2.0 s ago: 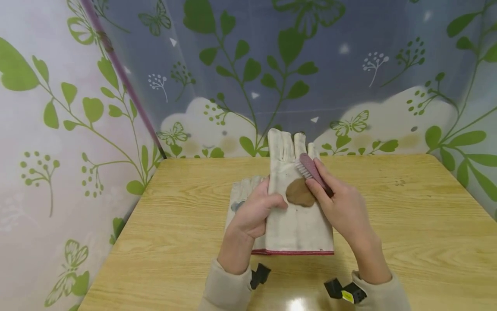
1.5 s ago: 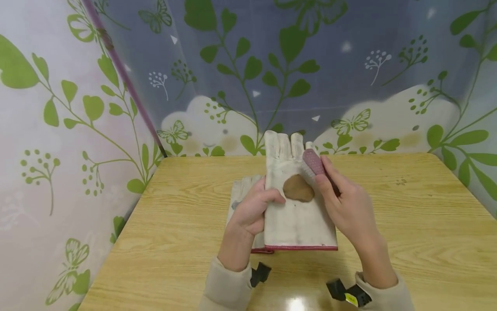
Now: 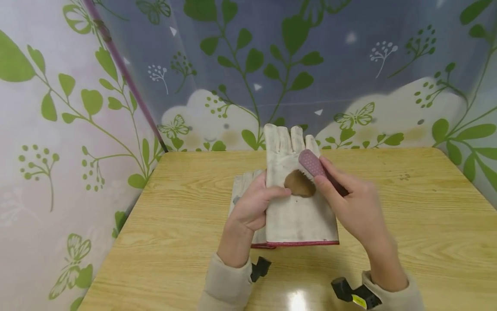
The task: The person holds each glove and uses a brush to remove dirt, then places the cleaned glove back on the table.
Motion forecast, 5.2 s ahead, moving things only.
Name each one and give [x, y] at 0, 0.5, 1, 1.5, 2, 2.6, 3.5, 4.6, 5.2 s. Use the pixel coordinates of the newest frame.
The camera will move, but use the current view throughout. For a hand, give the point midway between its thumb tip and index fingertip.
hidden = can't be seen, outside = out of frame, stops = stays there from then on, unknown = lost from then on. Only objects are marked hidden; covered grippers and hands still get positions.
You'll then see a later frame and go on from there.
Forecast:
plain white work glove with red cuff: [298, 189] [295, 185] [291, 184] [284, 183] [285, 180] [307, 189] [293, 183] [284, 179] [284, 180]
purple scrub brush: [318, 169] [312, 171] [335, 162] [300, 184] [322, 198] [309, 171] [311, 176] [313, 174] [295, 186]
large brown mud clump: [300, 183] [295, 179] [294, 178] [282, 172] [286, 173] [306, 188] [292, 178] [285, 172] [287, 168]
left hand: [290, 177] [287, 171] [282, 169] [276, 166] [272, 164] [296, 177] [279, 170] [269, 169] [273, 170]
right hand: [315, 170] [310, 171] [331, 163] [301, 185] [319, 193] [309, 172] [311, 177] [309, 177] [300, 182]

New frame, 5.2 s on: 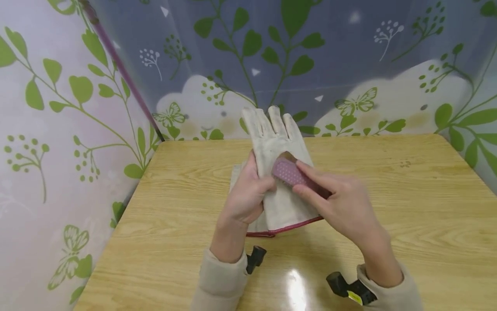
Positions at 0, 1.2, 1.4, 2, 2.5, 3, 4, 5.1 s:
purple scrub brush: [294, 176] [300, 163] [305, 161] [300, 164] [305, 158] [296, 162] [294, 168] [295, 162]
large brown mud clump: [287, 158] [284, 166] [288, 165] [291, 167] [293, 169] hidden hidden hidden
left hand: [271, 160] [274, 161] [271, 161] [275, 162] [276, 162] [276, 161] [272, 161] [281, 156]
right hand: [299, 173] [301, 166] [305, 162] [301, 165] [302, 161] [301, 162] [301, 166] [299, 161]

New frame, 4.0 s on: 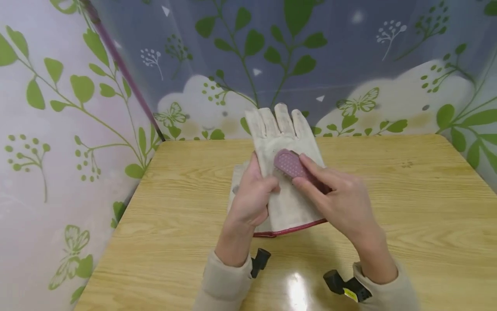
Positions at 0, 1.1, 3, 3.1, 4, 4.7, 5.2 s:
plain white work glove with red cuff: [287, 169] [291, 166] [303, 172] [300, 171] [299, 172] [288, 166] [297, 178]
purple scrub brush: [296, 168] [297, 163] [334, 152] [308, 162] [308, 159] [290, 177] [311, 169]
large brown mud clump: hidden hidden [304, 166] hidden hidden [296, 163] [351, 193]
left hand: [274, 162] [283, 156] [288, 163] [288, 161] [283, 162] [273, 158] [277, 166]
right hand: [303, 167] [301, 162] [326, 161] [310, 166] [303, 167] [294, 178] [315, 169]

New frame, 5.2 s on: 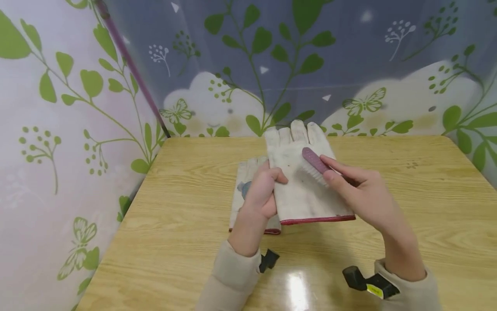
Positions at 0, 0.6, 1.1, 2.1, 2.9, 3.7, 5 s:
plain white work glove with red cuff: [305, 175] [337, 177] [341, 195] [346, 217] stops
white work glove with blue and gray patches: [244, 192] [244, 192] [244, 192] [244, 192] [262, 201] [266, 202] [287, 177]
purple scrub brush: [319, 167] [389, 146] [391, 146] [376, 151] [359, 155] [361, 155] [352, 157]
large brown mud clump: [360, 191] [439, 240] stops
right hand: [323, 166] [390, 148] [391, 150] [377, 153] [361, 157] [364, 156] [352, 159]

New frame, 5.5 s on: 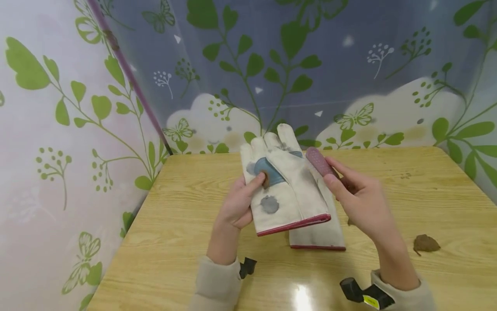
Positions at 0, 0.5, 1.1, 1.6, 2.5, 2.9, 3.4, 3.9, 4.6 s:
white work glove with blue and gray patches: [283, 181] [288, 184] [291, 188] [302, 199] [302, 203] [302, 204] [301, 206] [301, 202] [299, 201]
purple scrub brush: [323, 167] [311, 173] [296, 185] [319, 171] [315, 176] [312, 181] [301, 194] [304, 195] [309, 188]
left hand: [266, 169] [273, 179] [280, 182] [287, 191] [288, 197] [289, 197] [290, 196] [289, 194] [286, 194]
right hand: [323, 169] [310, 174] [297, 185] [317, 175] [309, 183] [310, 183] [304, 190] [305, 193] [310, 190]

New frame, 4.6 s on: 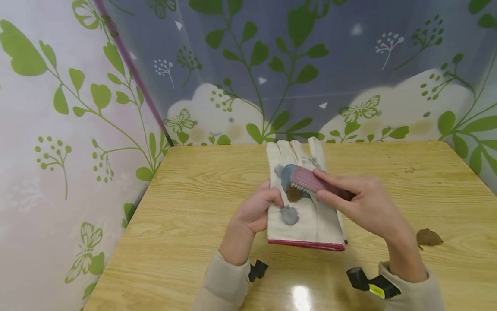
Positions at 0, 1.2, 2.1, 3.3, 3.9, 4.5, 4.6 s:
white work glove with blue and gray patches: [303, 195] [306, 194] [310, 196] [311, 198] stops
purple scrub brush: [314, 182] [308, 189] [308, 187] [326, 164] [321, 168] [315, 177] [316, 172]
left hand: [290, 188] [294, 187] [297, 187] [298, 187] [300, 191] stops
right hand: [315, 184] [311, 189] [310, 187] [322, 169] [319, 171] [315, 180] [317, 174]

